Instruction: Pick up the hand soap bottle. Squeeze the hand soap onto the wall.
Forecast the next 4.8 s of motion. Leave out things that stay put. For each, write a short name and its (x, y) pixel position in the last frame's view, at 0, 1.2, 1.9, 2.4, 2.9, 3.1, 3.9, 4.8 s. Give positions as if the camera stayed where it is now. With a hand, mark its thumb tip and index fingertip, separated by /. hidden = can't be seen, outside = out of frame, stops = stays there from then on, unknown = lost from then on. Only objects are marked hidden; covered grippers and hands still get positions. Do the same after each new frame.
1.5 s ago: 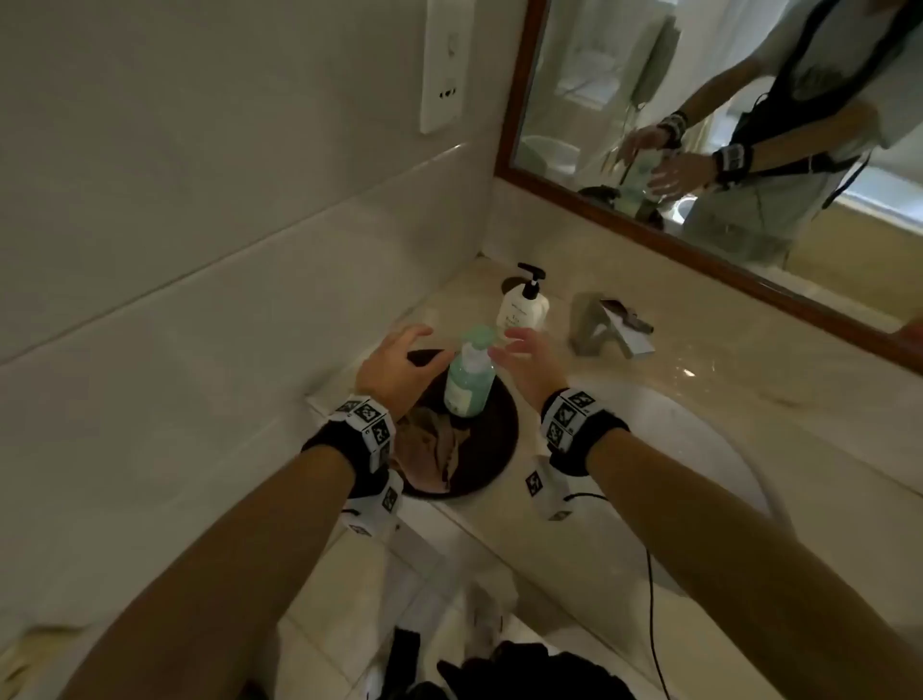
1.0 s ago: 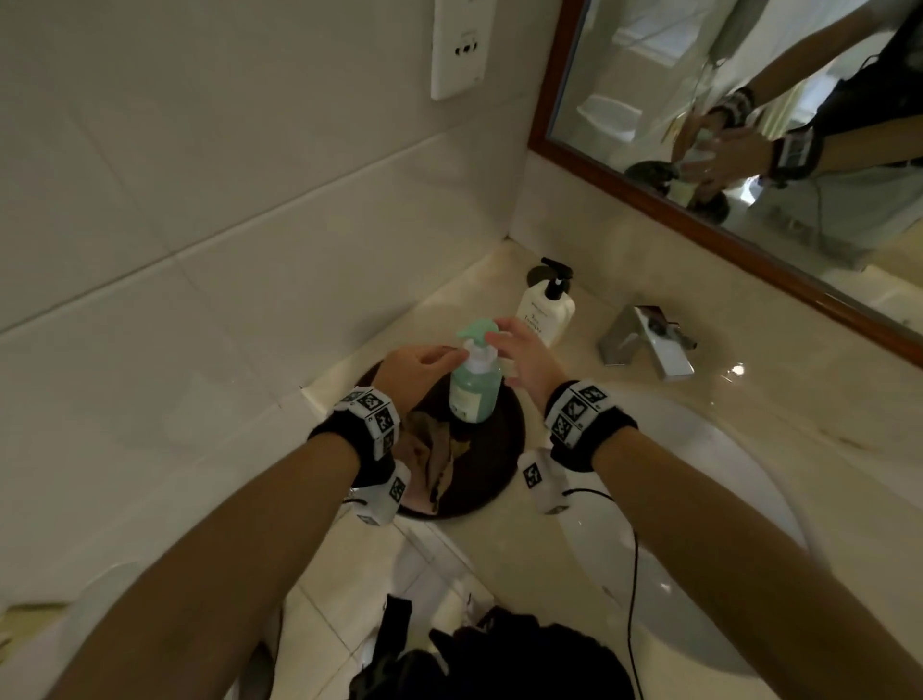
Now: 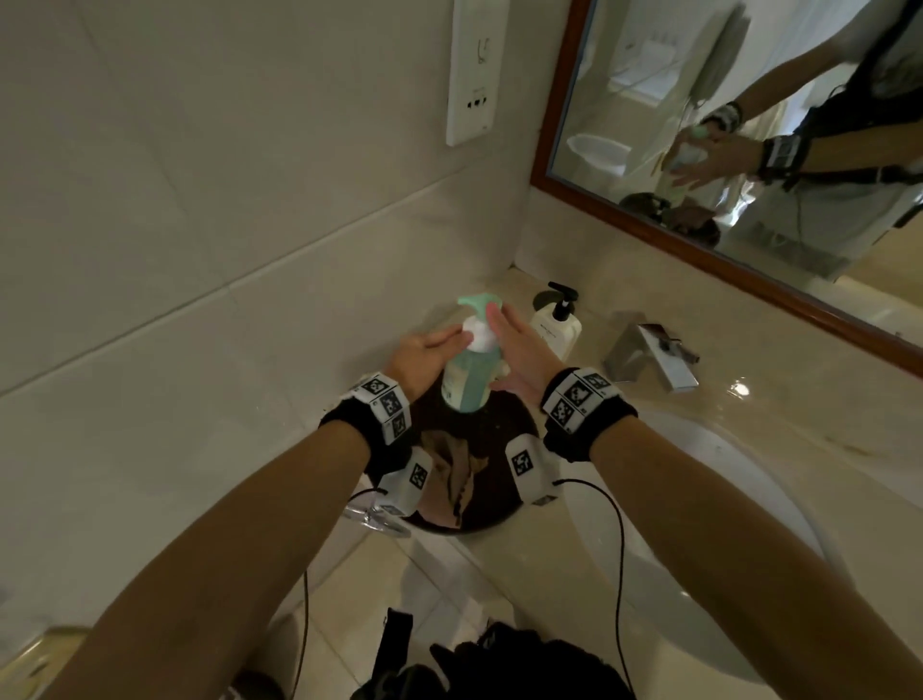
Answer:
green pump soap bottle: (470, 365) (0, 386) hidden hidden hidden hidden hidden hidden
left hand: (471, 338)/(468, 331) outside unknown
right hand: (484, 302)/(473, 308) outside unknown

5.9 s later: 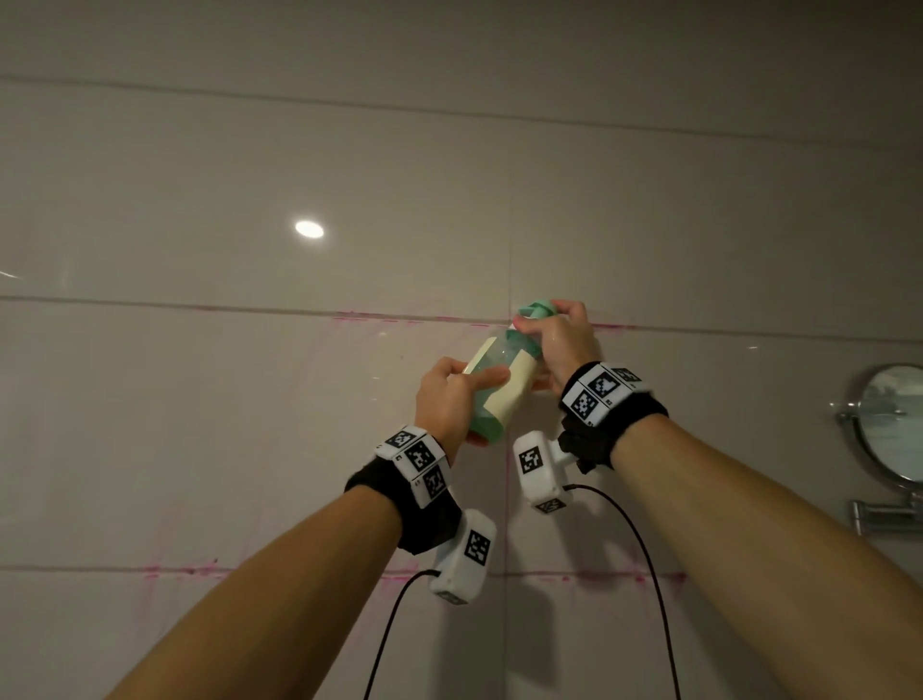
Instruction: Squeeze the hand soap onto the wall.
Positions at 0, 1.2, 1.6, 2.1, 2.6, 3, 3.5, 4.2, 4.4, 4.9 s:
green pump soap bottle: (503, 375) (418, 366) (372, 369) (346, 380) (335, 436) (372, 439) (444, 438) (522, 433) (525, 443) (532, 474)
left hand: (506, 374)/(482, 378) (418, 364)/(397, 371) (368, 366)/(350, 376) (341, 376)/(321, 386) (329, 433)/(310, 443) (365, 435)/(344, 445) (442, 439)/(425, 445) (519, 430)/(500, 440) (524, 437)/(505, 447) (529, 471)/(510, 484)
right hand: (510, 326)/(538, 306) (420, 313)/(446, 285) (370, 312)/(397, 285) (352, 327)/(376, 297) (339, 377)/(363, 348) (382, 381)/(396, 356) (449, 381)/(475, 358) (525, 378)/(550, 357) (531, 385)/(554, 368) (538, 416)/(556, 393)

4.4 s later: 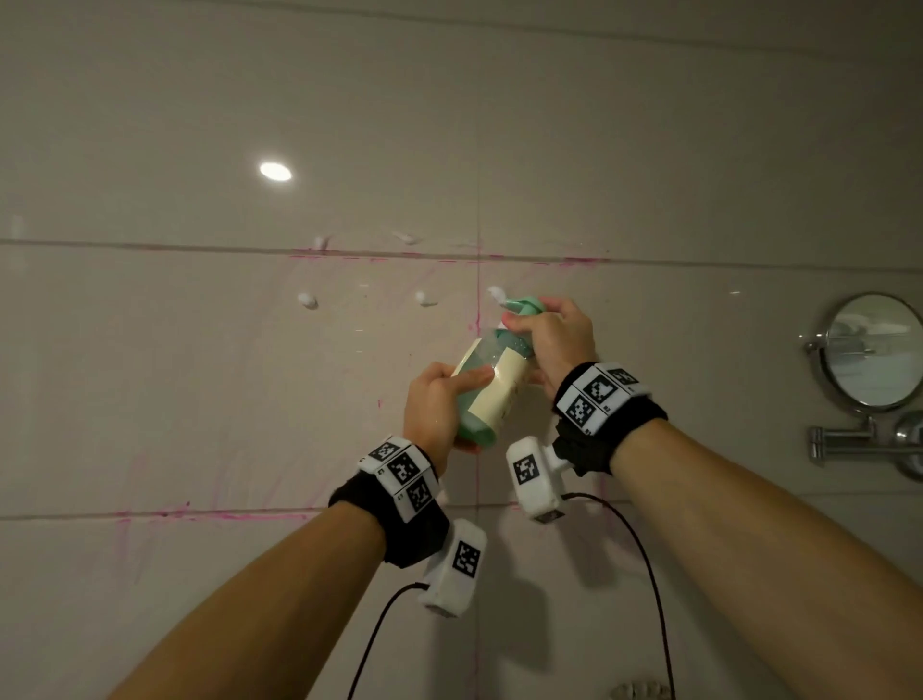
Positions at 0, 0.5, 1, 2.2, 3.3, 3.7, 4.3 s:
green pump soap bottle: (493, 378) (500, 409) (477, 438) (491, 514) (553, 556) (567, 551) (604, 556)
left hand: (491, 372)/(472, 383) (496, 405)/(478, 419) (468, 433)/(461, 451) (490, 519)/(472, 524) (548, 558)/(536, 558) (566, 553)/(551, 553) (605, 558)/(588, 559)
right hand: (500, 320)/(524, 303) (507, 351)/(527, 328) (473, 376)/(496, 347) (498, 449)/(523, 421) (555, 495)/(577, 464) (574, 486)/(593, 460) (615, 492)/(635, 471)

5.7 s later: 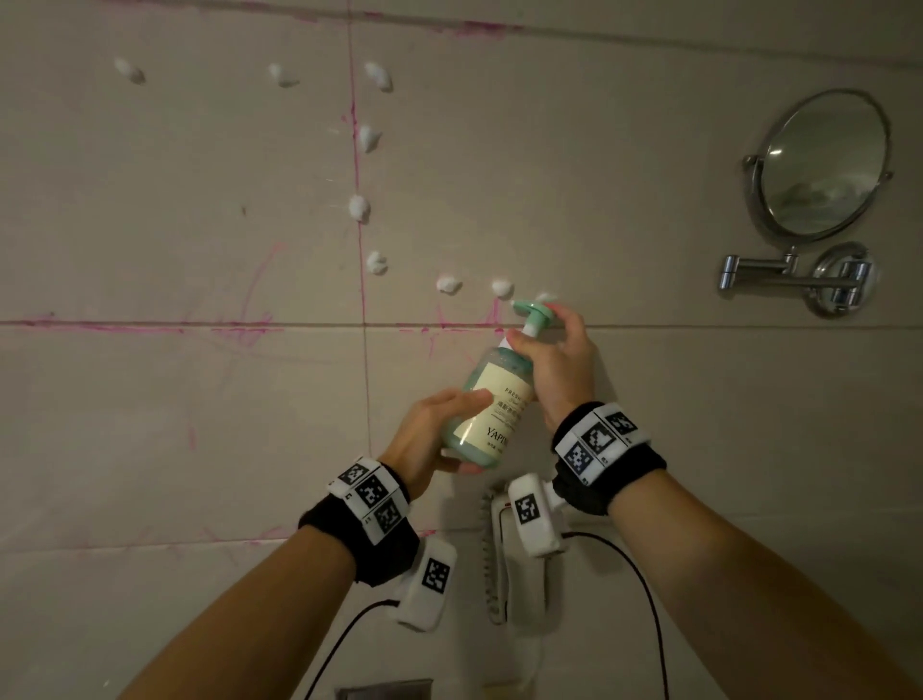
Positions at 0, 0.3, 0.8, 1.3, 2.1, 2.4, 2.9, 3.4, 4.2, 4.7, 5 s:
green pump soap bottle: (495, 394) (397, 395) (275, 387) (225, 383) (122, 355) (51, 361) outside outside outside outside (79, 444)
left hand: (491, 396)/(492, 403) (397, 397)/(403, 398) (265, 388)/(280, 397) (217, 382)/(232, 387) (76, 349)/(141, 363) (3, 353)/(56, 369) outside outside outside outside/(31, 473) (43, 456)/(86, 449)
right hand: (505, 333)/(532, 302) (400, 331)/(423, 298) (250, 320)/(278, 286) (208, 316)/(228, 278) (118, 285)/(138, 248) (46, 288)/(63, 247) outside/(9, 256) outside outside/(12, 374) outside/(26, 363) (93, 379)/(128, 341)

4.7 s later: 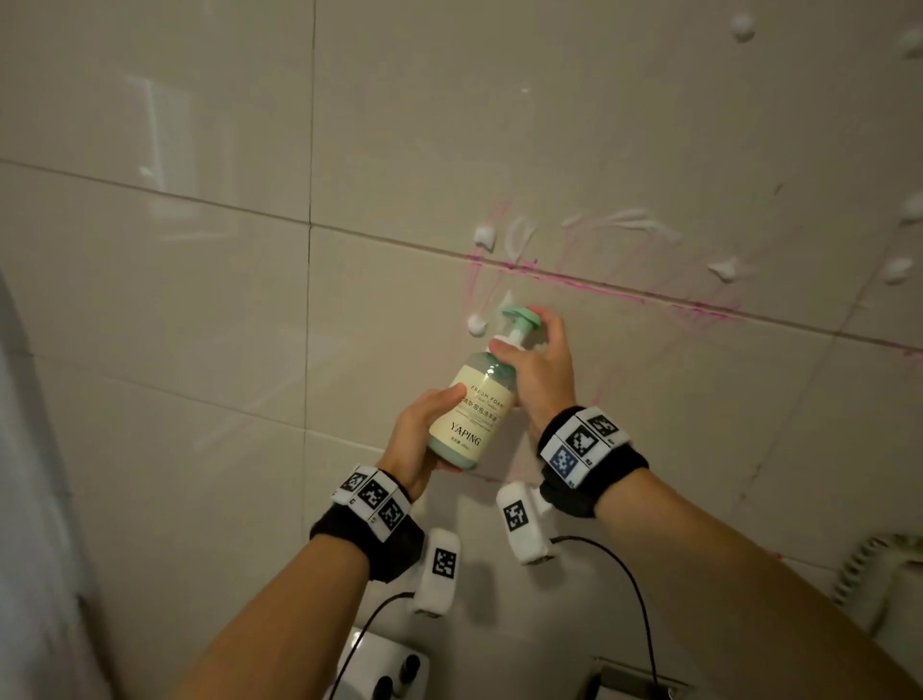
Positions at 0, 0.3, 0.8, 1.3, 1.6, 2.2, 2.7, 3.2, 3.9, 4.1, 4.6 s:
green pump soap bottle: (475, 400) (549, 391) (633, 398) (675, 407) (697, 419) (629, 469) (588, 481) (514, 487) (447, 501) (458, 513) (489, 539)
left hand: (465, 390)/(471, 400) (552, 399)/(534, 394) (636, 408)/(607, 403) (683, 414)/(650, 411) (698, 427)/(663, 423) (633, 477)/(606, 471) (589, 485)/(567, 484) (510, 494)/(507, 491) (445, 504)/(441, 504) (455, 514)/(451, 517) (488, 538)/(479, 540)
right hand: (486, 342)/(515, 305) (567, 333)/(601, 303) (648, 338)/(691, 321) (706, 351)/(746, 328) (721, 358)/(760, 338) (653, 416)/(686, 391) (607, 429)/(634, 411) (525, 429)/(551, 401) (457, 439)/(476, 420) (474, 457)/(493, 441) (508, 492)/(533, 465)

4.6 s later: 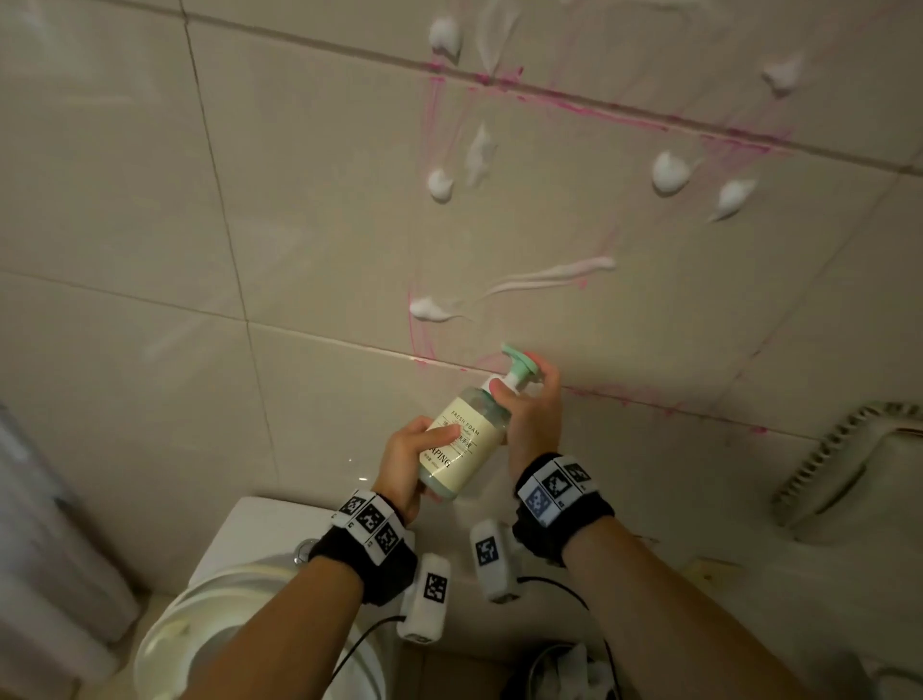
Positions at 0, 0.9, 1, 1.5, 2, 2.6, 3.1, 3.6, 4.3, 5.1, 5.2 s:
green pump soap bottle: (466, 432) (532, 446) (531, 448) (599, 449) (598, 462) (643, 471) (680, 462) (751, 433) (748, 480) (746, 498) (756, 495)
left hand: (464, 432)/(456, 432) (531, 446)/(519, 449) (530, 449)/(519, 451) (597, 450)/(590, 452) (602, 471)/(586, 468) (654, 477)/(634, 474) (691, 468)/(659, 463) (766, 441)/(738, 428) (765, 488)/(729, 483) (758, 504)/(731, 498) (766, 500)/(736, 494)
right hand: (486, 382)/(515, 352) (551, 394)/(572, 368) (554, 394)/(573, 377) (627, 402)/(648, 374) (623, 411)/(639, 393) (678, 424)/(693, 410) (725, 410)/(740, 386) (784, 389)/(815, 356) (777, 434)/(807, 409) (775, 457)/(808, 431) (784, 455)/(817, 427)

